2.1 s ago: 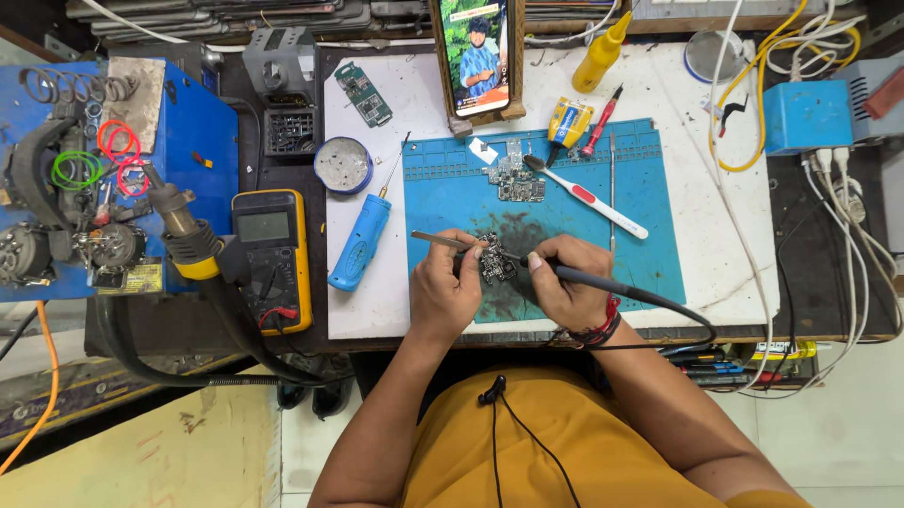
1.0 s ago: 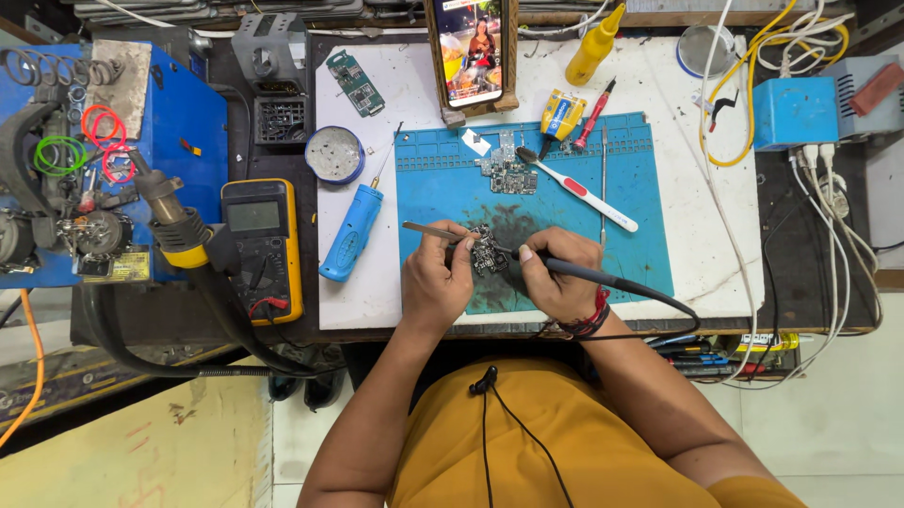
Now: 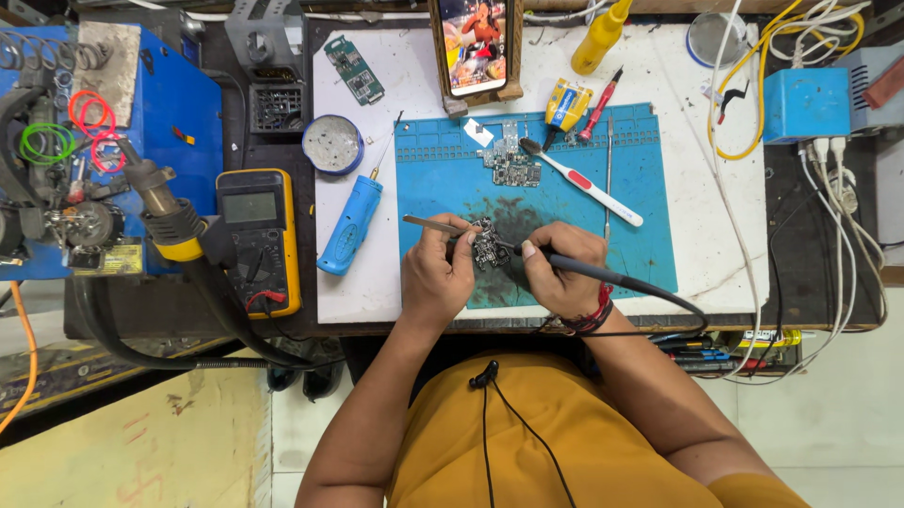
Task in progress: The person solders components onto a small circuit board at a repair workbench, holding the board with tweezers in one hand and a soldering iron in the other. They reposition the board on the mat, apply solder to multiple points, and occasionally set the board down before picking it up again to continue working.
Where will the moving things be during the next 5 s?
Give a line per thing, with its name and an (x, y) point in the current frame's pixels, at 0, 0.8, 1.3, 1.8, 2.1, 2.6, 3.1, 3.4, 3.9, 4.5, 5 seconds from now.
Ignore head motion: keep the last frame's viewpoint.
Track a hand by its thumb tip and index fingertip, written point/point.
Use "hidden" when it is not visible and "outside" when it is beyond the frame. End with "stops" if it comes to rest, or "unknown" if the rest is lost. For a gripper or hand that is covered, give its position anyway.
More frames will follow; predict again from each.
dark grey soldering iron: (578, 265) (580, 269) (579, 270) (552, 265) (569, 279) stops
left hand: (469, 233)/(462, 224) (472, 235)/(464, 225) (471, 236)/(463, 226) (465, 235)/(458, 226) (466, 235)/(459, 226) (467, 235)/(458, 225) (467, 236)/(458, 226) (467, 236)/(458, 226) (467, 235)/(458, 225) (470, 230)/(460, 224) (460, 101)/(459, 95)
right hand: (529, 243)/(533, 247) (531, 242)/(536, 247) (530, 242)/(537, 248) (512, 243)/(526, 225) (526, 253)/(531, 257) (526, 251)/(532, 256) (525, 251)/(531, 255) (522, 256)/(529, 258) (521, 256)/(529, 258) (531, 248)/(538, 253) (528, 245)/(533, 248)

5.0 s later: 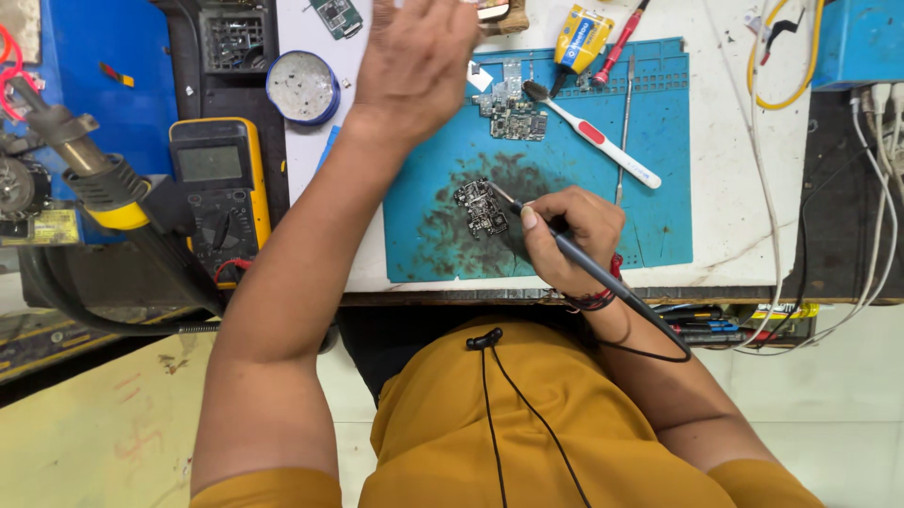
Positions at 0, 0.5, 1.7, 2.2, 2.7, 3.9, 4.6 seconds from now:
dark grey soldering iron: (568, 247) (557, 230) (571, 218) (591, 226) (590, 227) (581, 233) (581, 233)
metal tweezers: hidden hidden (412, 185) (439, 205) stops
left hand: (455, 35)/(455, 28) (428, 187)/(426, 174) (464, 188)/(457, 179) (479, 198)/(471, 191) stops
right hand: (530, 209)/(535, 213) (518, 207)/(534, 189) (532, 195)/(546, 174) (548, 205)/(551, 204) (542, 204)/(545, 203) (532, 211)/(540, 208) (535, 211)/(540, 208)

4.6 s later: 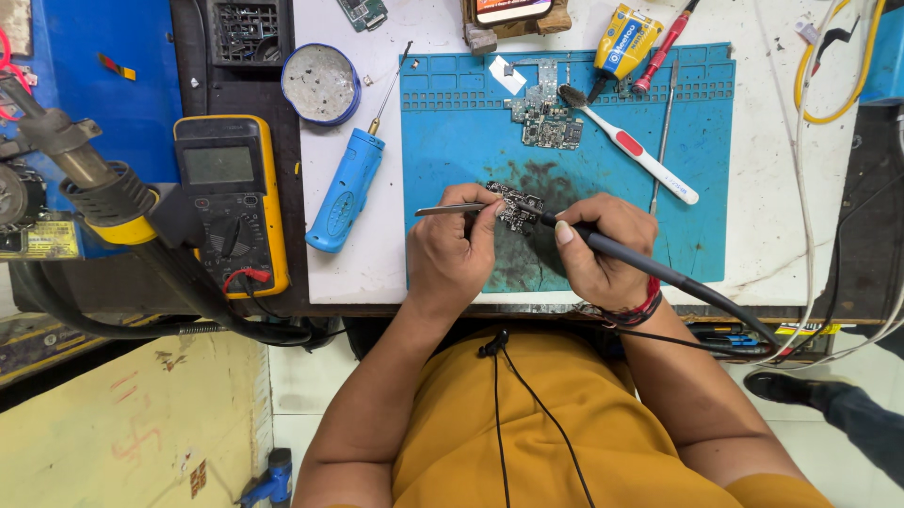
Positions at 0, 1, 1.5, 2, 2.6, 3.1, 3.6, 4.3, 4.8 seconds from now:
dark grey soldering iron: (610, 247) (569, 214) (602, 253) (599, 258) (600, 256) (600, 255) (596, 252) (538, 224) (572, 230)
metal tweezers: (455, 209) (453, 205) (454, 209) (452, 209) (453, 210) (453, 209) (439, 215) (419, 225) (428, 204)
right hand: (562, 221)/(567, 219) (542, 221)/(568, 171) (560, 226)/(565, 224) (554, 231)/(563, 231) (558, 227)/(564, 226) (558, 227)/(563, 225) (558, 221)/(566, 215) (527, 222)/(512, 175) (540, 213)/(557, 168)

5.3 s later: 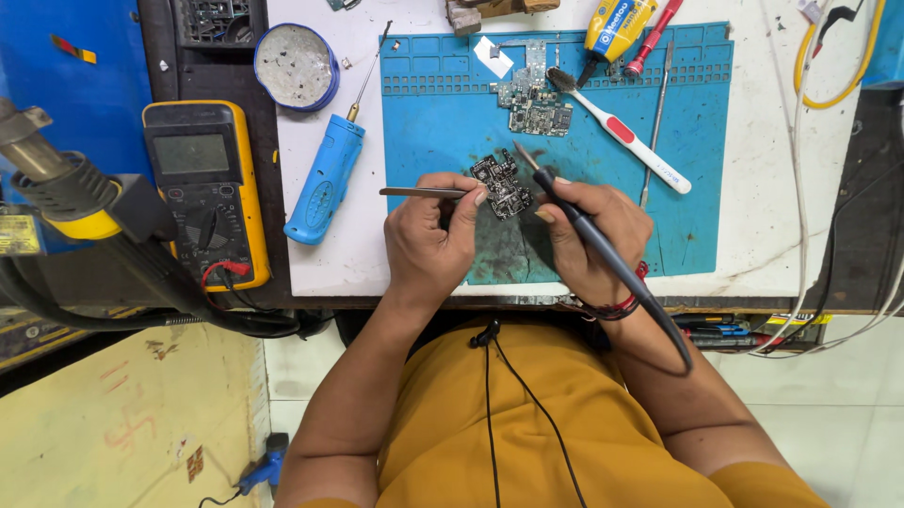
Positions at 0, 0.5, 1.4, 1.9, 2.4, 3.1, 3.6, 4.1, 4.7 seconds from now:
small black circuit board: (500, 183) (499, 184) (502, 184) (502, 184) (503, 183) (504, 184) (510, 181) (504, 182) (481, 184)
dark grey soldering iron: (589, 233) (612, 250) (605, 247) (605, 247) (604, 246) (599, 178) (594, 128) (589, 77) (513, 208)
metal tweezers: (428, 192) (432, 192) (438, 190) (439, 189) (440, 191) (440, 188) (452, 182) (421, 185) (372, 200)
left hand: (480, 188)/(472, 185) (482, 188)/(474, 185) (484, 187)/(475, 182) (486, 185)/(476, 184) (486, 185)/(476, 184) (488, 185)/(477, 182) (493, 181)/(482, 178) (476, 182)/(466, 174) (414, 187)/(400, 174)
right hand: (538, 208)/(560, 188) (563, 220)/(569, 220) (552, 216)/(557, 219) (553, 216)/(559, 218) (550, 214)/(557, 216) (564, 151)/(580, 128) unknown

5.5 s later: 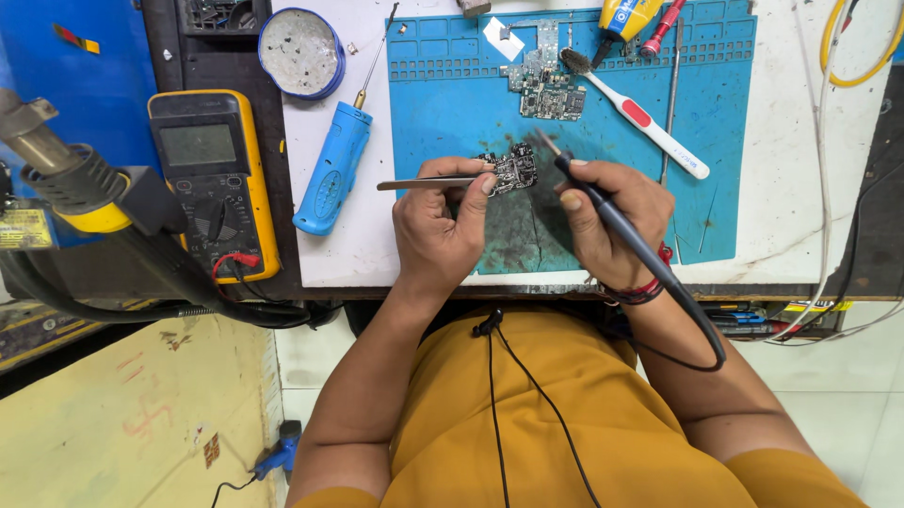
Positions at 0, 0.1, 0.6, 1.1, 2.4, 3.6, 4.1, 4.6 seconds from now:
dark grey soldering iron: (617, 226) (608, 202) (499, 72) (492, 79) (623, 230) (608, 211) (609, 213) (612, 245)
metal tweezers: (431, 182) (430, 180) (429, 179) (425, 178) (451, 188) (538, 61) (512, 18) (518, 20)
left hand: (490, 175)/(479, 168) (489, 174)/(478, 167) (482, 169)/(473, 170) (476, 167)/(467, 169) (498, 179)/(491, 169) (493, 73)/(488, 64) (477, 32)/(479, 16) (481, 34)/(487, 17)
right hand: (561, 186)/(576, 162) (563, 173)/(571, 151) (469, 106)/(485, 21) (465, 106)/(479, 15) (575, 190)/(579, 188) (570, 182)/(582, 153) (577, 183)/(598, 145) (555, 196)/(566, 194)

